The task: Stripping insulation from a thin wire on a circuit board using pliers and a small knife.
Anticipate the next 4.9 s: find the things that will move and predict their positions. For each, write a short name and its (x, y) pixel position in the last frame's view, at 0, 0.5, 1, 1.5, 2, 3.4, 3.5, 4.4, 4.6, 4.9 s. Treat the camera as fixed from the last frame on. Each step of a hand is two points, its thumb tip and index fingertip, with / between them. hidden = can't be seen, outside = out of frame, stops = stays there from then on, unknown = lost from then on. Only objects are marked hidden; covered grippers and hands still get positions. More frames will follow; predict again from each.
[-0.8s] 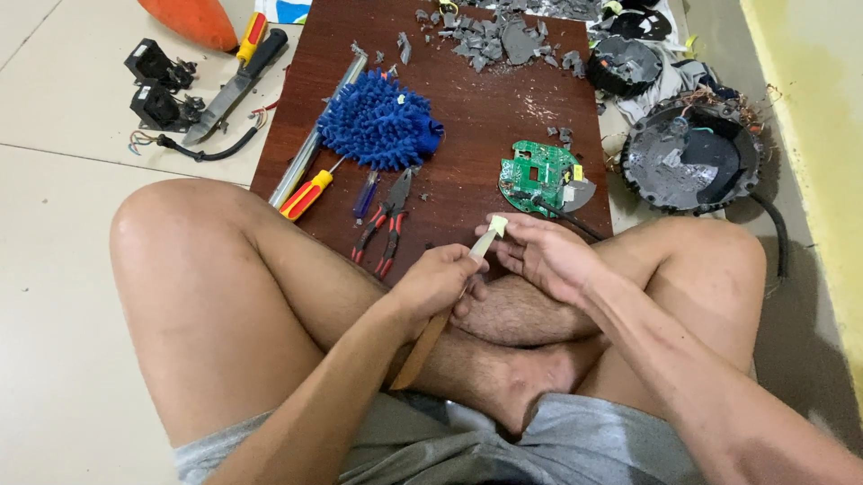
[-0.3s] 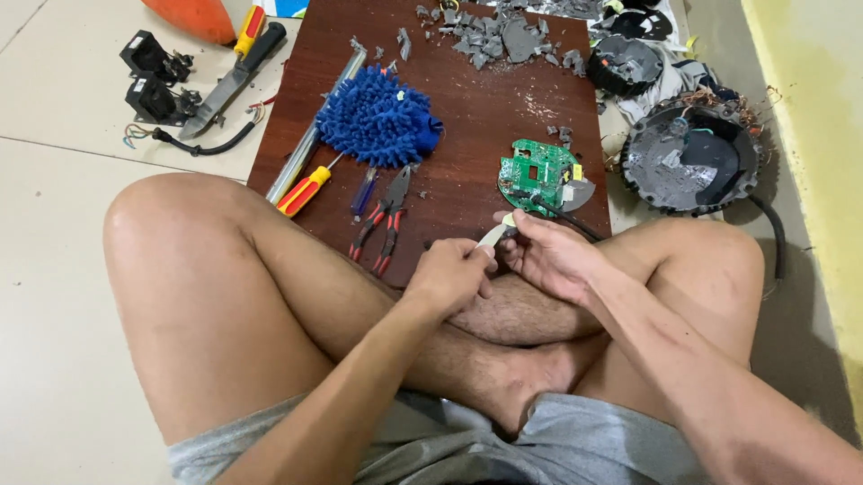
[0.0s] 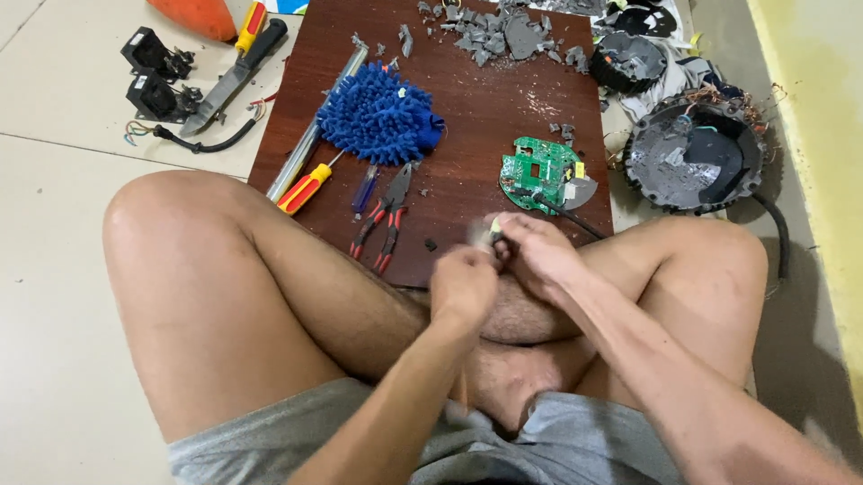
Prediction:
small knife with wooden handle: (468, 313) (427, 269) (441, 245) (441, 245) (441, 245) (441, 245) (443, 246) (436, 291) stops
small pale yellow electronic component: (498, 228) (487, 229) (475, 240) (468, 243) (468, 245) (485, 231) (491, 227) (500, 214) stops
left hand: (465, 249)/(479, 262) (448, 234)/(431, 223) (479, 259)/(474, 232) (470, 261)/(471, 237) (469, 266)/(469, 245) (466, 247)/(468, 229) (448, 232)/(437, 225) (467, 248)/(459, 279) (467, 245)/(458, 274) (461, 245)/(450, 272)
right hand: (498, 215)/(491, 220) (496, 223)/(489, 219) (485, 234)/(482, 235) (476, 240)/(475, 242) (480, 251)/(474, 253) (486, 234)/(482, 227) (491, 233)/(486, 222) (507, 218)/(504, 210) stops

